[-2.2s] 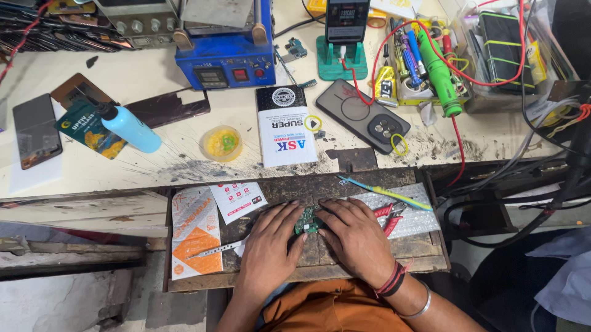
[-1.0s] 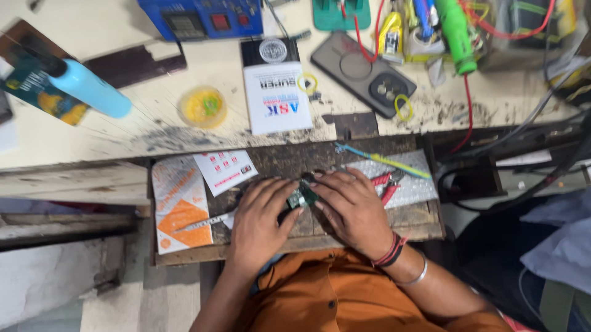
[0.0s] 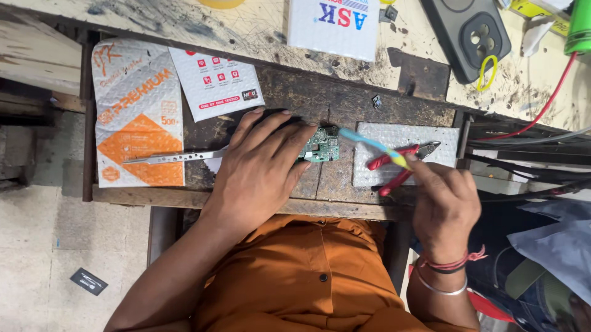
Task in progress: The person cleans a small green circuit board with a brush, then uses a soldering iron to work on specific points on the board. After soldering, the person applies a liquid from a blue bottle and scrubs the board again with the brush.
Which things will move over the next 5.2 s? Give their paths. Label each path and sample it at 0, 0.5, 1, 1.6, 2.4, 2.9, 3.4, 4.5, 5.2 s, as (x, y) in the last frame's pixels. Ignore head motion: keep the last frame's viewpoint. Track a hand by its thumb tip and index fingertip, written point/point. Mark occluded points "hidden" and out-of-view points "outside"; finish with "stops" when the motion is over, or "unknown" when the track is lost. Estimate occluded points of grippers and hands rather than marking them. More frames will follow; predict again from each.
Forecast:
small green circuit board: (319, 145) (320, 145) (318, 142) (321, 144) (309, 166) (313, 158) (320, 157) (308, 146) (302, 147)
blue and yellow-green toothbrush: (388, 152) (372, 153) (368, 150) (430, 129) (421, 139) stops
left hand: (309, 165)/(309, 126) (308, 163)/(310, 126) (306, 162)/(308, 124) (309, 164)/(316, 125) (298, 153)/(311, 131) (301, 148)/(311, 123) (309, 160)/(312, 138) (296, 165)/(300, 142) (289, 165)/(292, 129)
right hand: (419, 174)/(409, 157) (401, 170)/(389, 153) (395, 167)/(379, 149) (437, 159)/(436, 141) (336, 163)/(340, 148) (332, 157)/(334, 144) (339, 146)/(333, 136) (317, 182)/(309, 158) (308, 175)/(313, 140)

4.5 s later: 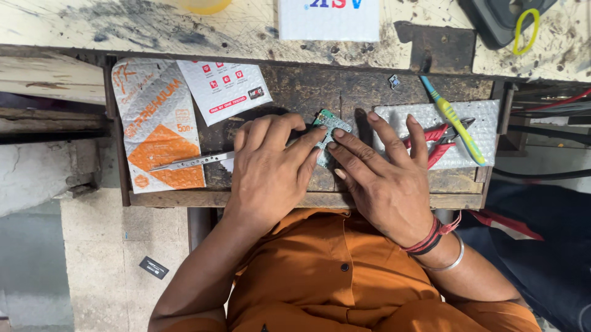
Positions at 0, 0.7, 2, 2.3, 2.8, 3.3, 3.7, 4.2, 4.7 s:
small green circuit board: (330, 135) (324, 136) (321, 134) (321, 134) (317, 137) (330, 154) (344, 154) (352, 155) (322, 141)
metal tweezers: (199, 161) (199, 161) (218, 152) (218, 159) (232, 142) (228, 139) (239, 135) (264, 125) (248, 140)
left hand: (318, 155)/(321, 131) (312, 156)/(312, 119) (220, 155)/(227, 135) (227, 158)/(211, 150) (250, 149)/(233, 143) (249, 148)/(229, 139) (254, 145)/(232, 135) (275, 139)/(258, 113) (321, 188)/(309, 129)
right hand: (343, 171)/(332, 146) (333, 164)/(335, 127) (403, 163)/(402, 150) (370, 165)/(370, 150) (320, 165)/(323, 118) (331, 166)/(327, 136) (350, 184)/(354, 183) (349, 186)/(358, 186) (308, 187)/(315, 170)

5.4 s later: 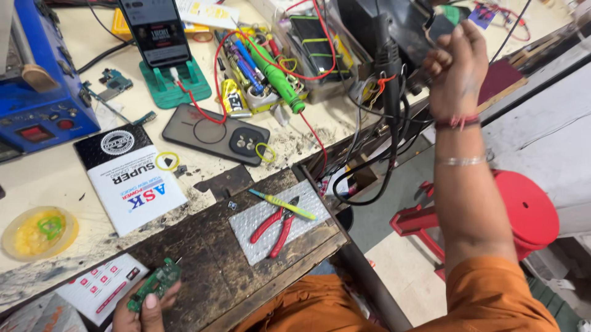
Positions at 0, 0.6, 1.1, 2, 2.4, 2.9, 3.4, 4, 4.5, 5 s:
small green circuit board: (156, 284) (175, 272) (213, 238) (237, 216) (221, 203) (220, 221) (222, 231) stops
green-handled soldering iron: hidden outside (328, 206) (161, 134) (295, 175) (296, 239) (290, 253) (289, 254) (289, 255) (283, 265)
left hand: (151, 284)/(161, 271) (170, 254)/(171, 248) (207, 245)/(201, 245) (237, 221)/(227, 220) (217, 213)/(214, 210) (213, 238)/(208, 223) (212, 249)/(208, 233) (214, 248)/(211, 234) (214, 248)/(211, 235) (212, 251)/(212, 241)
right hand: (461, 19)/(462, 10) outside (344, 206)/(339, 191) (157, 129)/(161, 127) (296, 172)/(296, 167) (297, 244)/(296, 233) (293, 261)/(293, 251) (292, 261)/(292, 251) (292, 262)/(292, 253) (286, 273)/(283, 264)

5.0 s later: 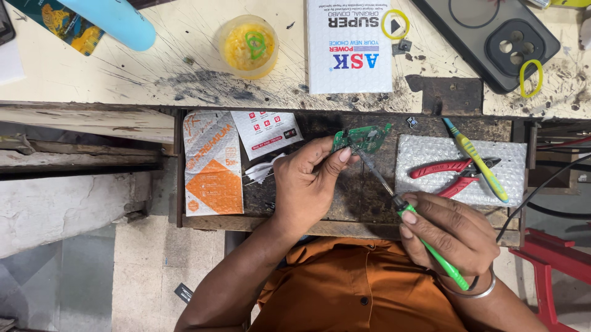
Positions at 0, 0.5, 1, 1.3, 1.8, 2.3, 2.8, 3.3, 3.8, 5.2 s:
green-handled soldering iron: (406, 211) (400, 211) (399, 211) (398, 210) (396, 210) (395, 211) (394, 212) (398, 214) (398, 214) (392, 212)
left hand: (348, 151)/(350, 141) (345, 151)/(347, 140) (345, 150)/(344, 141) (344, 150)/(342, 140) (344, 150)/(340, 140) (343, 150)/(340, 139) (341, 149)/(338, 139) (344, 149)/(344, 139) (343, 149)/(343, 139) (337, 151)/(333, 138)
right hand: (402, 220)/(408, 211) (394, 219)/(395, 213) (393, 217)/(393, 212) (394, 218)/(393, 212) (391, 220)/(389, 214) (389, 218)/(388, 212) (386, 219)/(384, 215) (389, 222)/(390, 220) (390, 220)/(390, 216) (387, 218)/(387, 213)

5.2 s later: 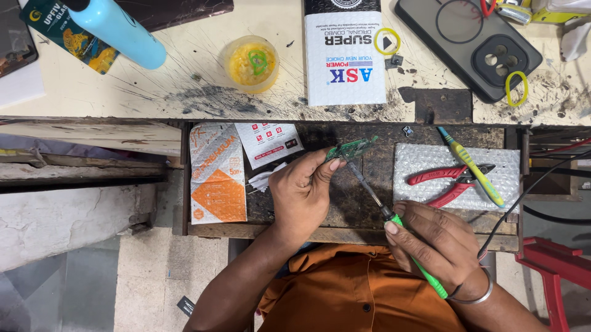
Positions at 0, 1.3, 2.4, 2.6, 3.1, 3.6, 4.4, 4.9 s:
green-handled soldering iron: (392, 219) (395, 217) (394, 219) (393, 220) (394, 222) (392, 220) (392, 220) (407, 231)
right hand: (388, 226)/(388, 220) (394, 224)/(395, 218) (392, 228)/(393, 218) (389, 230)/(388, 224) (390, 235)/(393, 221) (388, 236)/(390, 222) (386, 234)/(390, 220) (402, 236)/(407, 227)

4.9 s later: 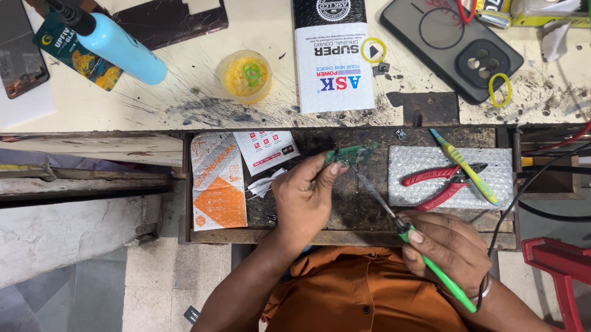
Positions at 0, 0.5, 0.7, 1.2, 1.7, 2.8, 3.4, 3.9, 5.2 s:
green-handled soldering iron: (407, 232) (398, 220) (397, 220) (391, 218) stops
left hand: (338, 163)/(338, 152) (338, 164)/(339, 152) (338, 164)/(339, 151) (338, 164)/(337, 152) (333, 163)/(327, 153) stops
right hand: (403, 238)/(406, 229) (395, 230)/(396, 220) (395, 230)/(396, 221) (387, 227)/(388, 220) (387, 227)/(387, 219) (388, 227)/(388, 220) (388, 227)/(389, 220) (388, 229)/(387, 221) (384, 227)/(383, 221)

